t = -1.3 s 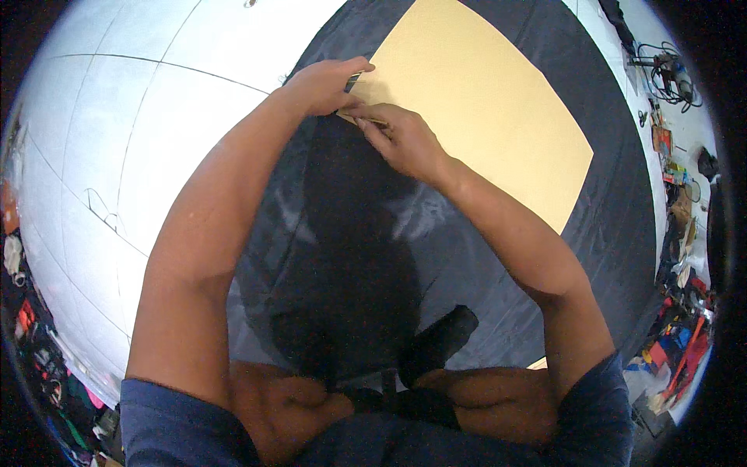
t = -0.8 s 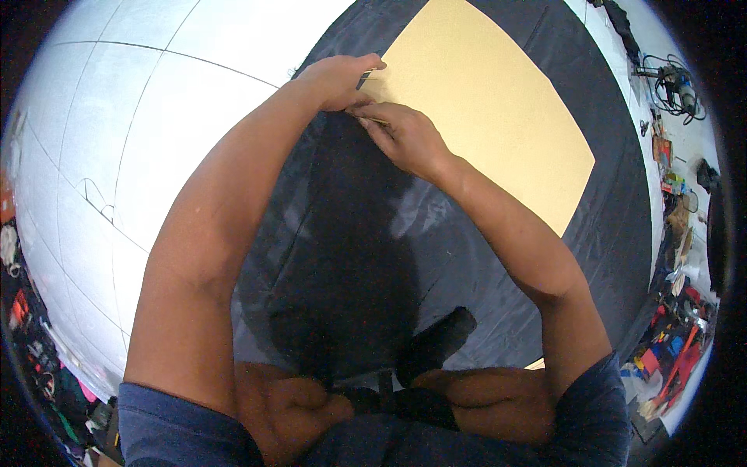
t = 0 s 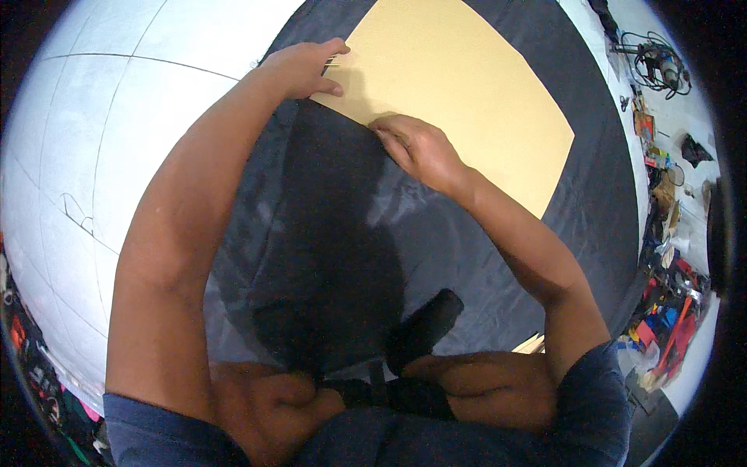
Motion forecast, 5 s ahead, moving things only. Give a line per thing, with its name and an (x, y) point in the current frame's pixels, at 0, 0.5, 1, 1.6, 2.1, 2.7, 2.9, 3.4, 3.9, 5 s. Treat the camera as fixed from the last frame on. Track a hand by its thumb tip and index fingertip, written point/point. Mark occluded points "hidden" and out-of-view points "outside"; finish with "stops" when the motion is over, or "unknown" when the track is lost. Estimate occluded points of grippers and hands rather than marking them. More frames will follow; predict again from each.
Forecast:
large yellow cardboard pattern sheet: (455, 99) (455, 99) (455, 99) (455, 99) (455, 99) (455, 99) (455, 99) (455, 99) (455, 99) (463, 72)
small yellow marking stick: (393, 134) (437, 163) (467, 189) (451, 179) (475, 198) (505, 220) (509, 222) (529, 238) (532, 243) (524, 254)
bunch of thin yellow sticks: (333, 61) (334, 63) (335, 66) (390, 92) (396, 102) (399, 102) (400, 101) (401, 100) (401, 100) (416, 91)
left hand: (336, 91)/(343, 50) (332, 91)/(340, 50) (327, 85)/(338, 47) (449, 151)/(432, 101) (442, 159)/(432, 99) (443, 160)/(434, 101) (444, 160)/(436, 99) (442, 157)/(435, 101) (441, 157)/(436, 103) (431, 105)/(416, 70)
right hand: (386, 139)/(380, 128) (431, 166)/(426, 155) (457, 185)/(451, 173) (445, 180)/(441, 169) (470, 197)/(467, 188) (500, 219)/(497, 209) (507, 223)/(504, 214) (522, 234)/(520, 229) (527, 239)/(524, 236) (521, 258)/(522, 249)

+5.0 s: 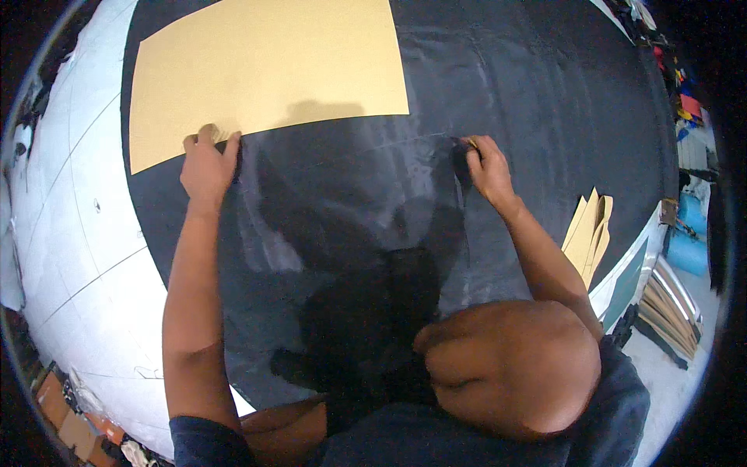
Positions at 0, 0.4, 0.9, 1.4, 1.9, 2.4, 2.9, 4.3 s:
large yellow cardboard pattern sheet: (271, 61) (271, 46) (264, 30) (262, 25) (280, 41) (269, 42) (274, 24) (265, 19)
small yellow marking stick: (470, 142) hidden hidden hidden hidden hidden outside outside
bunch of thin yellow sticks: (219, 140) (205, 124) (173, 212) (158, 302) (209, 89) hidden hidden hidden
left hand: (236, 135)/(208, 127) (218, 116)/(203, 110) (95, 327)/(95, 334) (160, 296)/(159, 298) (209, 80)/(203, 79) (240, 77)/(226, 48) (251, 53)/(234, 37) (198, 70)/(183, 63)
right hand: (470, 150)/(465, 140) (338, 94)/(338, 68) (323, 40)/(327, 17) (316, 26)/(320, 0) (338, 31)/outside (328, 26)/(329, 1) outside (385, 5)/(407, 7)

